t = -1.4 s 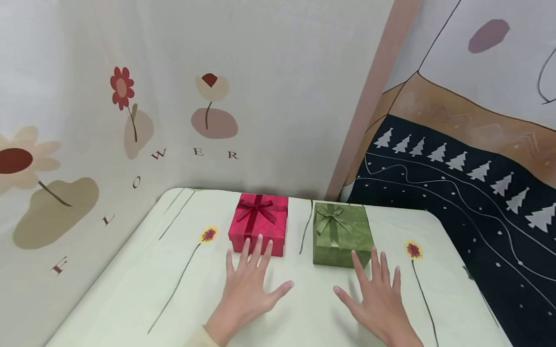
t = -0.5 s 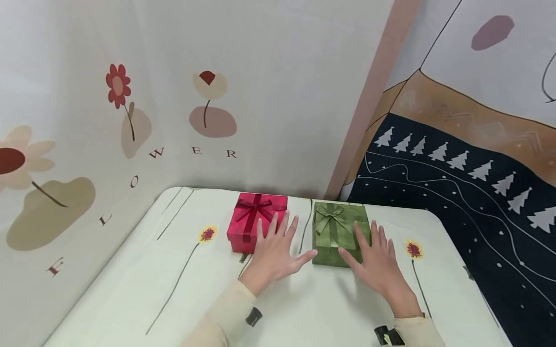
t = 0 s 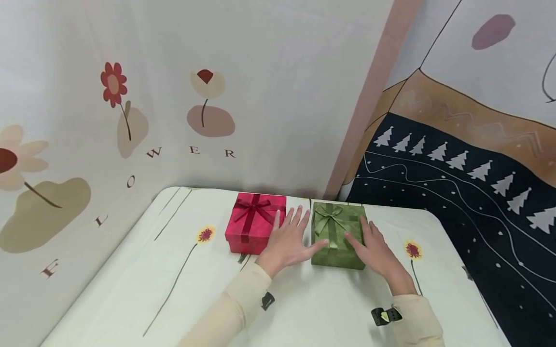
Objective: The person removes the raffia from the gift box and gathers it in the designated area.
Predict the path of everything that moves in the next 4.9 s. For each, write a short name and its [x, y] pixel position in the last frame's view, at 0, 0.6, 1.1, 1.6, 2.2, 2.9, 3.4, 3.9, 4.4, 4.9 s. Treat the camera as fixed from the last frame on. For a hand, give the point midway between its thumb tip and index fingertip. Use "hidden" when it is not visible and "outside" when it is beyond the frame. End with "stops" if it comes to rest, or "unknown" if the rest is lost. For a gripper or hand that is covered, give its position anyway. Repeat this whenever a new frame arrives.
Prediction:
green gift box lid with bow: [341, 227] [342, 229] [342, 228] [342, 228] [345, 222] [352, 220] [357, 246] [356, 292] [349, 309] [346, 312]
left hand: [310, 225] [309, 229] [308, 229] [309, 227] [313, 222] [315, 214] [313, 244] [304, 290] [303, 308] [303, 314]
right hand: [349, 224] [360, 224] [360, 230] [359, 228] [362, 221] [373, 220] unknown

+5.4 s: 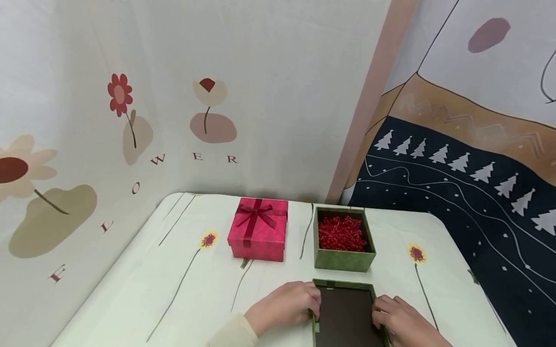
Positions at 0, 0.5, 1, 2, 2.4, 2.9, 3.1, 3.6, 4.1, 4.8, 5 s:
bunch of red raffia: [341, 234] [341, 234] [341, 234] [341, 234] [330, 233] [332, 234] [332, 234] [331, 234] [331, 236] [335, 232] [340, 228]
left hand: [307, 319] [308, 322] [306, 298] [313, 237] stops
right hand: [375, 333] [373, 333] [364, 327] [326, 228] [320, 236] [320, 239] [321, 240] [323, 239] [323, 241] [333, 229] [335, 221]

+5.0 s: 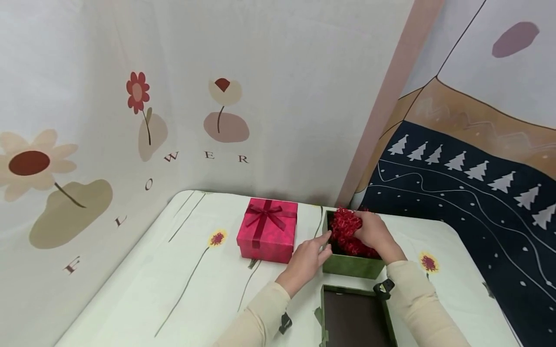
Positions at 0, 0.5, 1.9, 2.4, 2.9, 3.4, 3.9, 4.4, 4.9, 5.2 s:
bunch of red raffia: [351, 232] [377, 218] hidden hidden hidden [432, 268] stops
left hand: [324, 239] [324, 240] [324, 240] [323, 240] [324, 238] [324, 239] [299, 229] [258, 218] [237, 223] [240, 222]
right hand: [345, 226] [374, 207] unknown

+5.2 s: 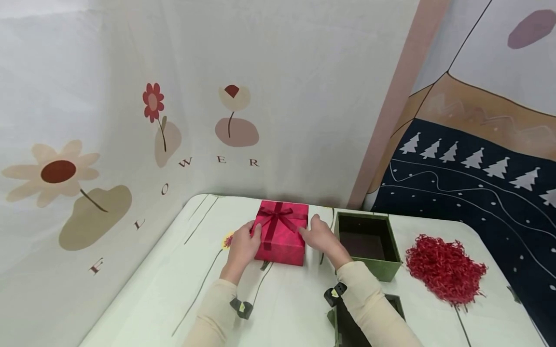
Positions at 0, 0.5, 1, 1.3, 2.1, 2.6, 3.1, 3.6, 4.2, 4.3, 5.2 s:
pink-red gift box lid with bow: [281, 226] [281, 225] [281, 224] [281, 223] [280, 220] [280, 214] [281, 214] [282, 244] [269, 298] [269, 300] [269, 316]
left hand: [251, 224] [251, 223] [251, 222] [250, 222] [249, 218] [246, 213] [247, 214] [246, 245] [234, 299] [231, 302] [234, 317]
right hand: [300, 222] [295, 227] [295, 223] [295, 222] [294, 218] [296, 211] [305, 212] [304, 252] [299, 305] [298, 308] [298, 326]

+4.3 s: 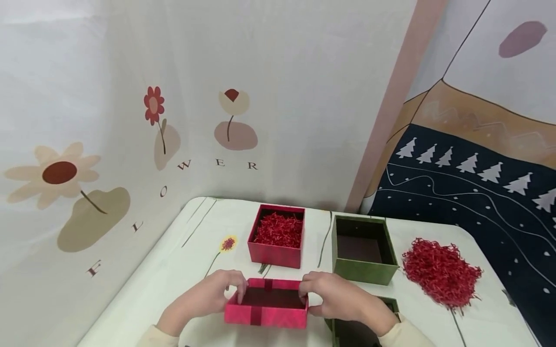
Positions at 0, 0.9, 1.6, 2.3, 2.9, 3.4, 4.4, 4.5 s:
pink-red gift box lid with bow: [267, 302] [267, 318] [267, 319] [269, 311] stops
left hand: [229, 304] [232, 320] [234, 323] [249, 293] [264, 235] [276, 230] [276, 236] [275, 236]
right hand: [296, 310] [295, 328] [294, 333] [290, 272] [290, 226] stops

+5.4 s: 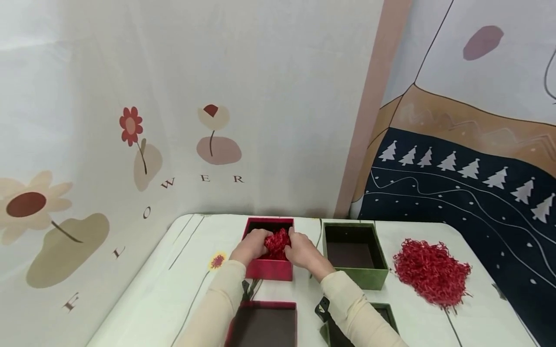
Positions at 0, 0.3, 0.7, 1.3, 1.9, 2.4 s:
bunch of red raffia: [276, 244] [273, 238] [259, 223] [211, 235] [207, 254] [213, 255]
left hand: [264, 245] [261, 236] [247, 219] [197, 231] [192, 251] [198, 251]

